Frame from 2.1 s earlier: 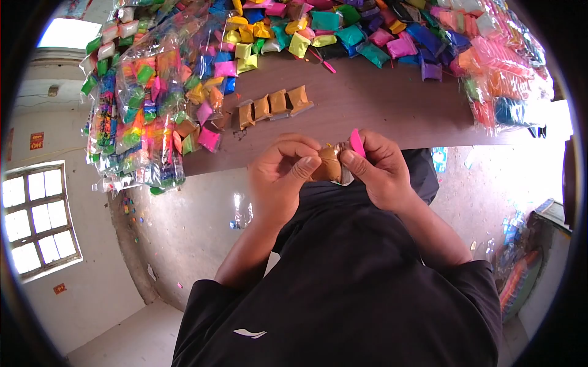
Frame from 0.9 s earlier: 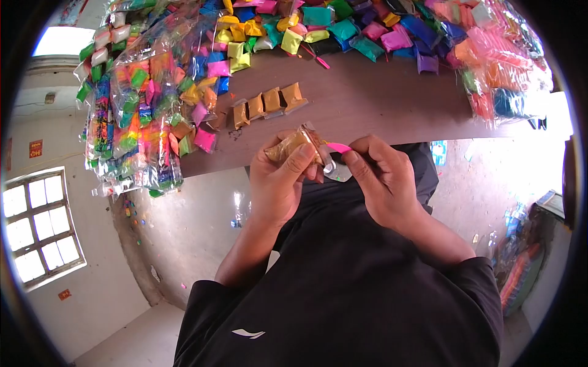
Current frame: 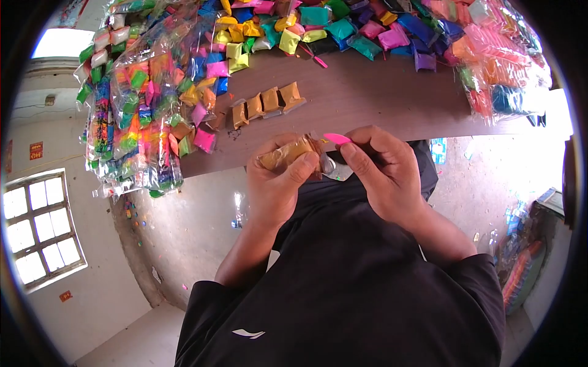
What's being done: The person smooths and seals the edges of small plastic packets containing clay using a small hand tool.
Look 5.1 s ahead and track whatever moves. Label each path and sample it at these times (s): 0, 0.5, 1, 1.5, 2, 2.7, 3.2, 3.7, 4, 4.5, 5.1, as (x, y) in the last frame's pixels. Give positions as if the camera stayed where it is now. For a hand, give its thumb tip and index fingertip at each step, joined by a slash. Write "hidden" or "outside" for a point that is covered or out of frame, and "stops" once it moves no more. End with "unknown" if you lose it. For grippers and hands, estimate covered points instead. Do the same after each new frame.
tan clay packet: (289, 154) (291, 158) (291, 159) (291, 160) (291, 164) (294, 163) (295, 159) (295, 160) (292, 160) (297, 165) (304, 177)
small pink plastic sculpting tool: (341, 140) (338, 144) (339, 145) (337, 146) (331, 157) (332, 153) (335, 150) (330, 155) (332, 152) (331, 151) (333, 143)
left hand: (308, 157)/(307, 143) (312, 161)/(311, 147) (313, 164)/(312, 149) (312, 163)/(311, 147) (303, 154)/(314, 151) (306, 149)/(316, 153) (313, 155)/(315, 143) (320, 162)/(320, 144) (318, 159)/(317, 141) stops
right hand: (346, 149)/(347, 150) (344, 152)/(347, 151) (345, 153)/(347, 152) (346, 154)/(347, 152) (342, 163)/(337, 154) (346, 160)/(341, 151) (343, 153)/(346, 171) (340, 150)/(347, 175) (346, 152)/(347, 172) (345, 148)/(345, 172) (342, 146)/(336, 163)

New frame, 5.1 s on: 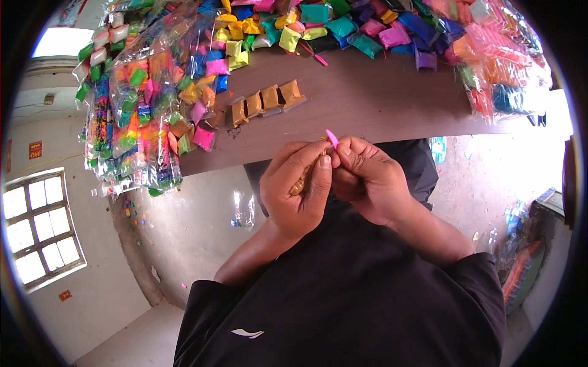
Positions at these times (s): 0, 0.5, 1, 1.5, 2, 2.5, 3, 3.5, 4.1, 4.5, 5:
tan clay packet: (304, 175) (302, 163) (298, 163) (295, 162) (299, 166) (299, 171) (299, 165) (299, 162) (298, 161) (299, 161) (301, 165)
small pink plastic sculpting tool: (334, 141) (339, 150) (339, 155) (340, 159) (333, 156) (330, 153) (345, 136) (340, 151) (332, 154) stops
left hand: (318, 153)/(321, 138) (307, 147)/(317, 138) (306, 146)/(317, 139) (300, 144)/(313, 135) (312, 151)/(320, 141) (317, 154)/(321, 143) (315, 149)/(319, 137) (308, 142)/(319, 138) (320, 144)/(321, 144) stops
right hand: (343, 144)/(337, 161) (349, 150)/(346, 171) (347, 158)/(346, 176) (348, 161)/(347, 179) (342, 159)/(341, 178) (340, 153)/(339, 175) (353, 143)/(349, 156) (353, 157)/(345, 155) (347, 161)/(339, 155) (343, 162)/(337, 156) (331, 165)/(337, 166)

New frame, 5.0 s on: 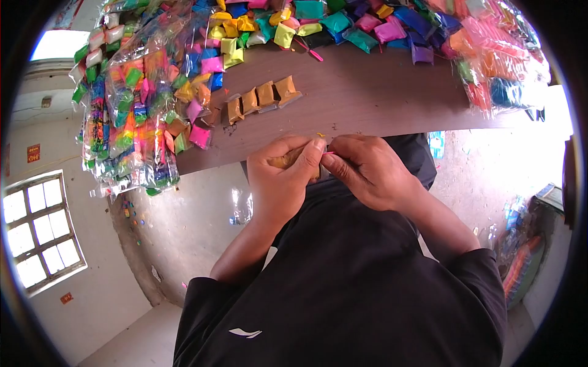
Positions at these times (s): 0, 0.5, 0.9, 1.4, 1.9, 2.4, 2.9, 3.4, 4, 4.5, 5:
small pink plastic sculpting tool: (328, 151) (328, 155) (328, 158) (328, 162) (326, 168) (326, 163) (326, 161) (328, 159) (325, 171) (324, 155) (327, 145)
left hand: (318, 141)/(319, 143) (322, 144)/(323, 149) (322, 143)/(325, 148) (322, 144)/(325, 145) (323, 145)/(326, 146) (324, 144)/(327, 149) (321, 147)/(327, 149) (322, 145)/(324, 149) (321, 148)/(327, 153) (309, 139)/(319, 145) (310, 137)/(323, 150)
right hand: (327, 160)/(333, 161) (328, 168)/(334, 172) (333, 175)/(340, 174) (334, 170)/(336, 168) (336, 173)/(336, 178) (334, 163)/(336, 185) (332, 169)/(326, 180) (336, 163)/(328, 177) (333, 177)/(332, 184) (332, 163)/(335, 171) (332, 151)/(330, 166)

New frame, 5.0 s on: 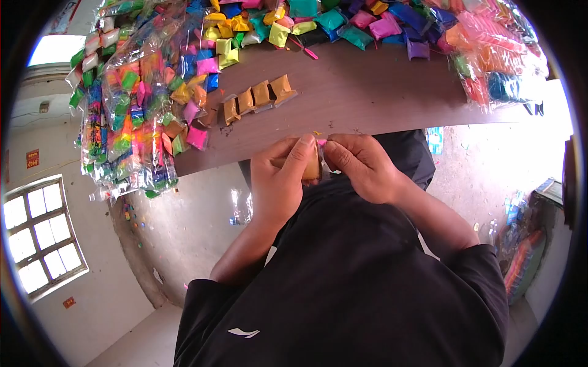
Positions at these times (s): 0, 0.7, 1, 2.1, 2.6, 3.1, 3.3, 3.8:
small pink plastic sculpting tool: (322, 143) (322, 147) (322, 147) (326, 164) (324, 154) (322, 152) (323, 164) (322, 186)
right hand: (328, 149)/(326, 164) (330, 155)/(333, 163) (330, 160)/(335, 163) (334, 170)/(335, 165) (334, 163)/(339, 163) (329, 162)/(336, 162) (329, 173)/(337, 171) (328, 188)/(333, 185)

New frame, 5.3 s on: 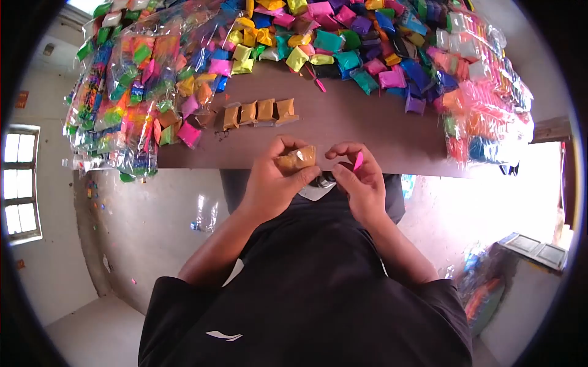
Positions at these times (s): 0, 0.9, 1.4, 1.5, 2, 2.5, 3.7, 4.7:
tan clay packet: (297, 160) (316, 172) (324, 178) (324, 184) (318, 188) (331, 192) (342, 203) (340, 180)
small pink plastic sculpting tool: (358, 162) (355, 169) (365, 174) (370, 175) (375, 192) (375, 201) (379, 200) (371, 189)
left hand: (317, 168)/(305, 147) (324, 184)/(317, 172) (323, 181)/(324, 175) (323, 184)/(325, 180) (322, 174)/(329, 188) (334, 193)/(339, 191) (330, 197)/(337, 177) (331, 195)/(326, 176)
right hand: (335, 166)/(336, 154) (323, 177)/(325, 158) (334, 179)/(335, 164) (341, 179)/(336, 155) (337, 185)/(338, 169) (351, 179)/(349, 173) (355, 183)/(353, 178) (363, 172)/(355, 161)

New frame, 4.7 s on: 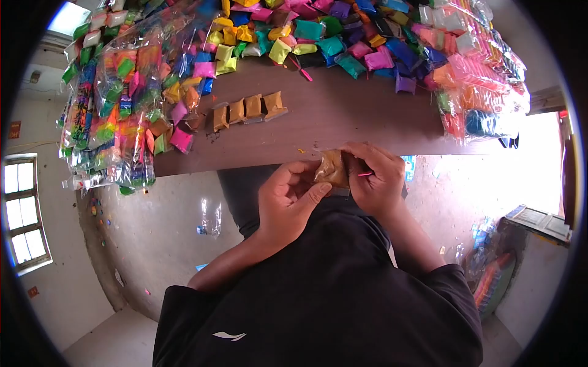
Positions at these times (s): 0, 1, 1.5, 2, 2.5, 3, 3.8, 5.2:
tan clay packet: (333, 169) (324, 147) (320, 140) (321, 145) (321, 145) (320, 162) (324, 155) (315, 151)
small pink plastic sculpting tool: (366, 174) (360, 180) (348, 157) (350, 161) (342, 165) (348, 146) (350, 152) (360, 166)
left hand: (325, 184)/(318, 166) (317, 166)/(314, 158) (313, 155)/(309, 149) (312, 158)/(311, 154) (308, 151)/(309, 148) (316, 164)/(318, 154) (301, 159)/(315, 147) (304, 144)/(316, 144)
right hand: (356, 157)/(345, 147) (337, 164)/(342, 150) (331, 151)/(333, 143) (333, 157)/(334, 151) (326, 162)/(328, 156) (325, 155)/(324, 155) (325, 162)/(329, 142) (328, 166)/(328, 149)

